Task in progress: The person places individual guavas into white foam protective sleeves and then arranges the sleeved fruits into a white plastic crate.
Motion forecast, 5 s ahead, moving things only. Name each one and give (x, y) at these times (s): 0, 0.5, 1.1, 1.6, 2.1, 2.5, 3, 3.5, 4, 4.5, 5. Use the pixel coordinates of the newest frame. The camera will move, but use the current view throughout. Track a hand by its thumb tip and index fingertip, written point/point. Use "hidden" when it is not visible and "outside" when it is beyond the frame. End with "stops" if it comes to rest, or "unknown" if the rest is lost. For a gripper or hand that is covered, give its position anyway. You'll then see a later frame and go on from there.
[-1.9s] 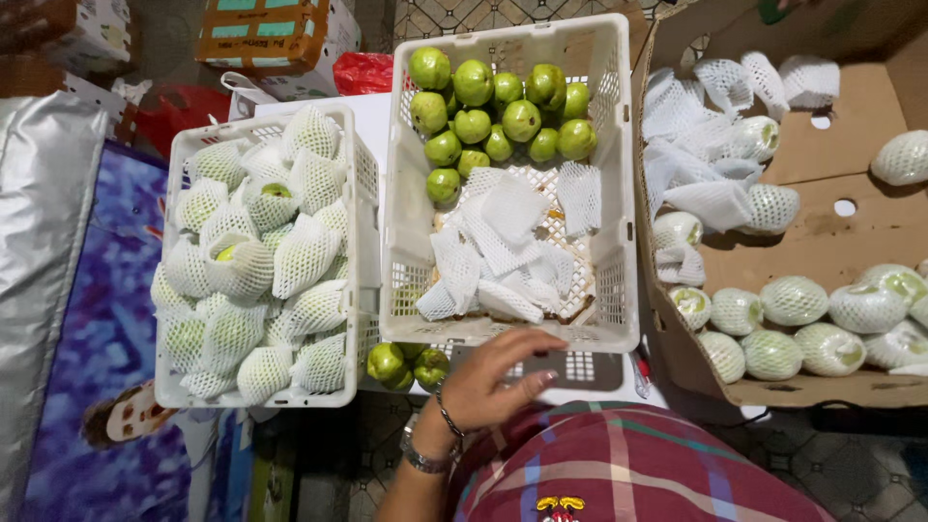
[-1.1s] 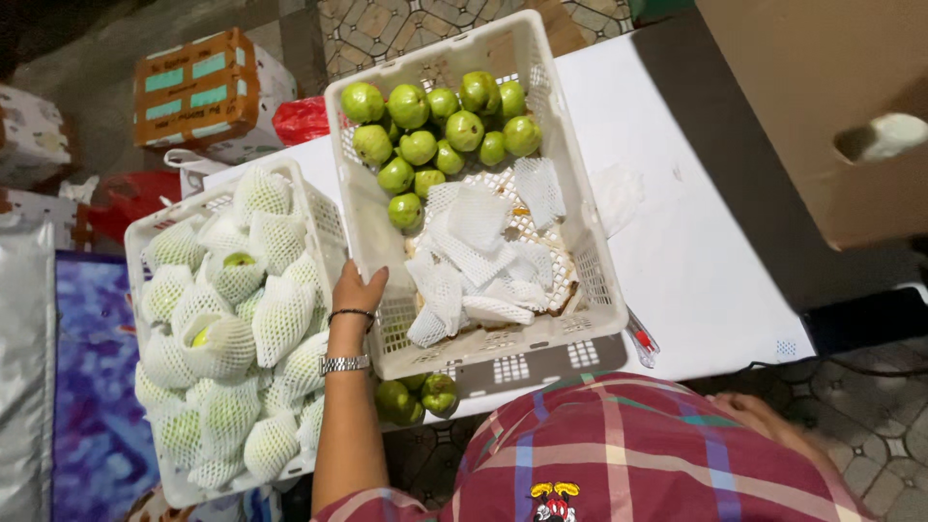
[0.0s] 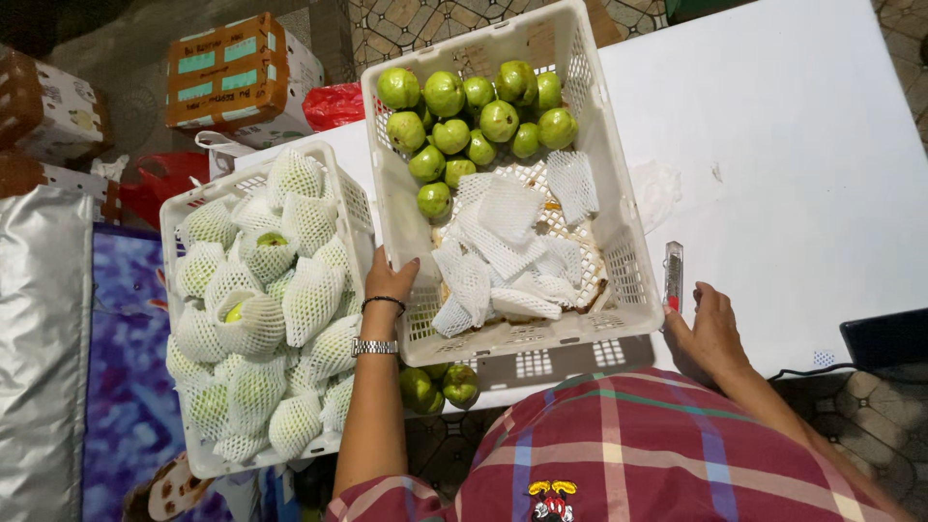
green guava: (557, 128) (557, 128) (557, 128) (560, 123) (561, 151) (527, 182) (496, 190) (499, 189) (501, 188) stops
flat white foam sleeve: (573, 186) (573, 186) (579, 209) (561, 214) stops
clear and red utility knife: (673, 278) (676, 281) (676, 281) (676, 281) (676, 281) (676, 281) (676, 280) (674, 280) (684, 274) stops
left hand: (419, 257)/(393, 246) (542, 241)/(523, 169) (594, 225)/(577, 203) (561, 151)/(561, 97) (564, 179)/(561, 133) (536, 205)/(525, 171) (508, 212)/(491, 180) (512, 212)/(492, 173) stops
right hand: (668, 310)/(700, 285) (665, 328)/(678, 294) (675, 343)/(683, 310) (673, 339)/(678, 309) (672, 342)/(679, 311) (674, 340)/(680, 309) (673, 338)/(678, 307) (669, 335)/(674, 305) (674, 339)/(681, 299) (679, 331)/(690, 294) (687, 299)/(707, 291)

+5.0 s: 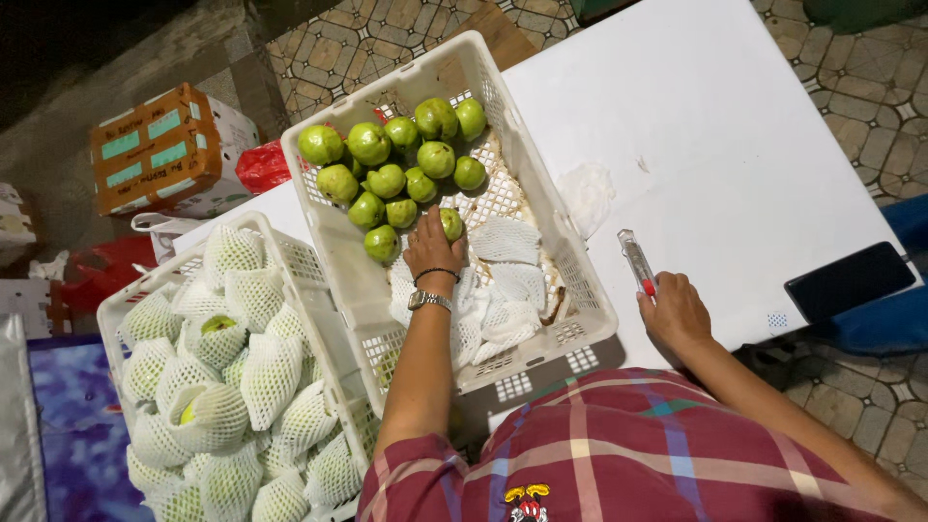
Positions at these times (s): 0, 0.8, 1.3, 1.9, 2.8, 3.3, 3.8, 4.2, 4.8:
green guava: (448, 223) (448, 223) (448, 225) (430, 213) (414, 214) (435, 218) (452, 212) (500, 306) (470, 306)
left hand: (459, 242)/(433, 204) (459, 241)/(433, 206) (462, 242)/(434, 208) (435, 207)/(423, 210) (398, 208)/(404, 206) (451, 221)/(416, 208) (466, 223)/(433, 197) (516, 331)/(485, 290) (499, 312)/(450, 306)
right hand: (642, 295)/(659, 282) (640, 292)/(660, 280) (641, 295)/(661, 283) (642, 294)/(663, 282) (640, 293)/(663, 282) (640, 293)/(662, 282) (639, 295)/(661, 280) (664, 356)/(631, 354) (783, 363)/(738, 372)

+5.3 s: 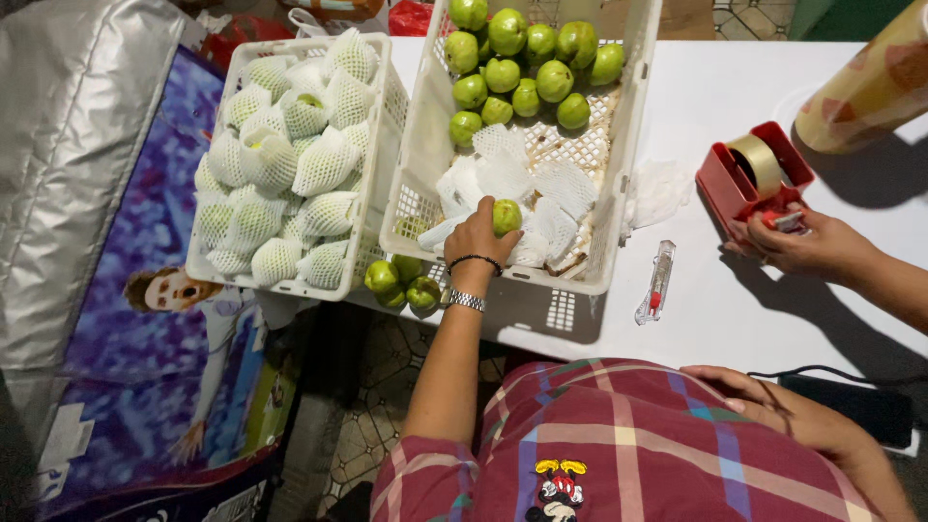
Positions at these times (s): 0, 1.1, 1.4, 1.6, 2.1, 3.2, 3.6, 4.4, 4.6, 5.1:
green guava: (502, 218) (538, 212) stops
black cable: (819, 370) (819, 370) (819, 370) (723, 372) (723, 375) (756, 502) outside outside outside hidden
left hand: (518, 233)/(492, 204) (401, 227)/(406, 214) (369, 239)/(367, 224) (377, 230)/(371, 212) (412, 240)/(370, 225) (437, 235)/(394, 192) (483, 205)/(457, 169) (484, 202)/(460, 179) stops
right hand: (723, 402)/(688, 373) (583, 332)/(567, 304) (595, 379)/(568, 339) (731, 380)/(690, 395) (643, 289)/(637, 277) (712, 345)/(696, 337) (782, 424)/(762, 411) (852, 453)/(865, 443) (853, 463)/(862, 447) (731, 458)/(733, 465)

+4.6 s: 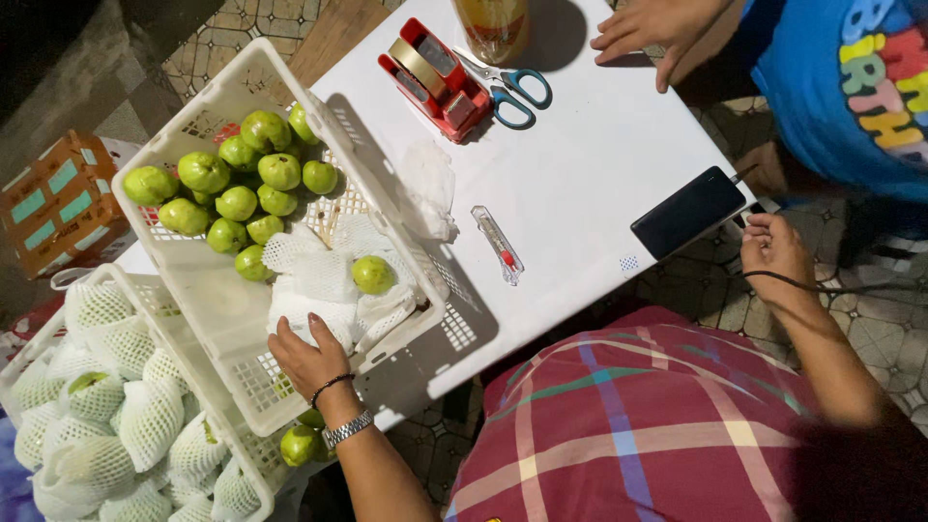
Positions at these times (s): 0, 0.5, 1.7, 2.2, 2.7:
black cable: (819, 289) hidden (751, 273) stops
right hand: (753, 237)/(748, 218) (691, 299)/(700, 300) (721, 322)/(721, 327) (729, 325)/(738, 340) (725, 323)/(725, 337)

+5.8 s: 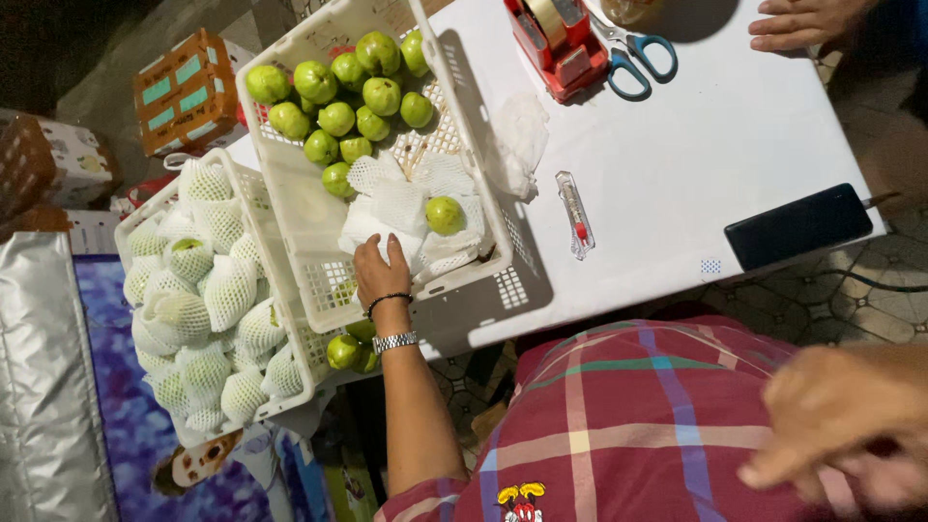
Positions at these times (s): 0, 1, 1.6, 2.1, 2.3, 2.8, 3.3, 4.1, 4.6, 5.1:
green guava: (444, 215) (444, 215) (444, 215) (451, 214) (453, 214) (459, 213) (429, 187) (434, 203) (430, 202) (438, 229)
white foam net sleeve: hidden (462, 241) (458, 193) (453, 211) (421, 210) (377, 258) (388, 268) (454, 263) (452, 243) (449, 241)
left hand: (392, 236)/(380, 235) (419, 244)/(419, 238) (426, 209)/(430, 189) (429, 212)/(435, 207) (388, 223)/(390, 223) (354, 245)/(359, 239) (371, 248)/(375, 240) (422, 248)/(426, 224) (402, 225)/(400, 214) (398, 220)/(395, 213)
right hand: (805, 448)/(706, 453) (462, 233)/(470, 230) (454, 192)/(444, 179) (429, 209)/(423, 196) (443, 207)/(439, 196) (457, 226)/(453, 199) (432, 161)/(412, 190) (433, 187)/(420, 210) (430, 189)/(416, 214) (422, 201)/(413, 230)

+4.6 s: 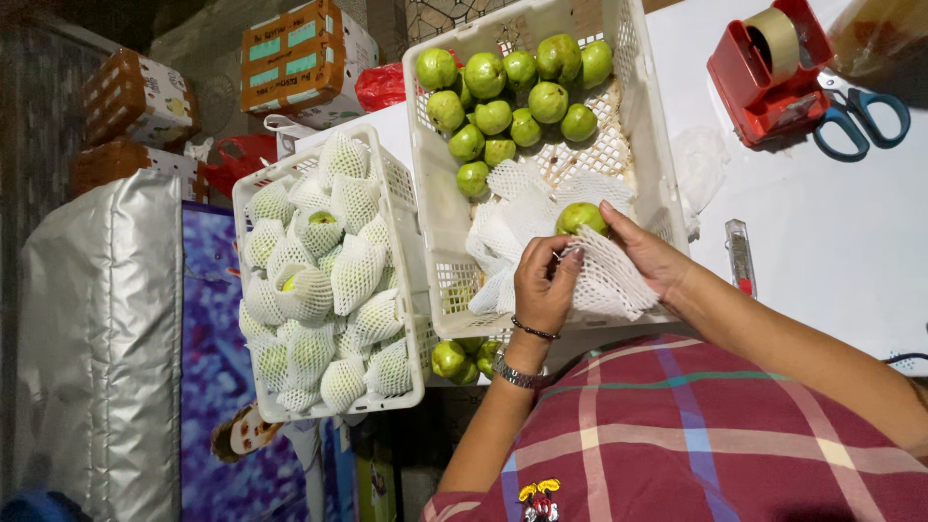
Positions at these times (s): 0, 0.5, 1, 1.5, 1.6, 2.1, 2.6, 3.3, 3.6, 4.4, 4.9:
green guava: (583, 226) (586, 257) (588, 264) (590, 270) (588, 276) (605, 268) (608, 271) (339, 349) (357, 343) (365, 356) (365, 356)
white foam net sleeve: (605, 276) (596, 272) (592, 273) (594, 274) (592, 275) (605, 269) (606, 274) (336, 354) (354, 347) (362, 364) (362, 364)
left hand: (578, 251)/(576, 239) (563, 243)/(556, 234) (555, 237)/(554, 235) (562, 243)/(560, 234) (564, 251)/(563, 237) (629, 317)/(576, 235) (616, 312)/(568, 249) (356, 355)/(301, 358) (380, 353)/(328, 347) (551, 203)/(533, 196) (561, 221)/(536, 204)
right hand: (596, 215)/(566, 236) (585, 225)/(558, 251) (592, 226)/(564, 266) (590, 227)/(562, 262) (587, 233)/(561, 261) (605, 216)/(582, 245) (606, 230)/(600, 245) (627, 258)/(617, 267) (625, 256)/(616, 267) (628, 260)/(617, 271) (626, 265)/(615, 275)

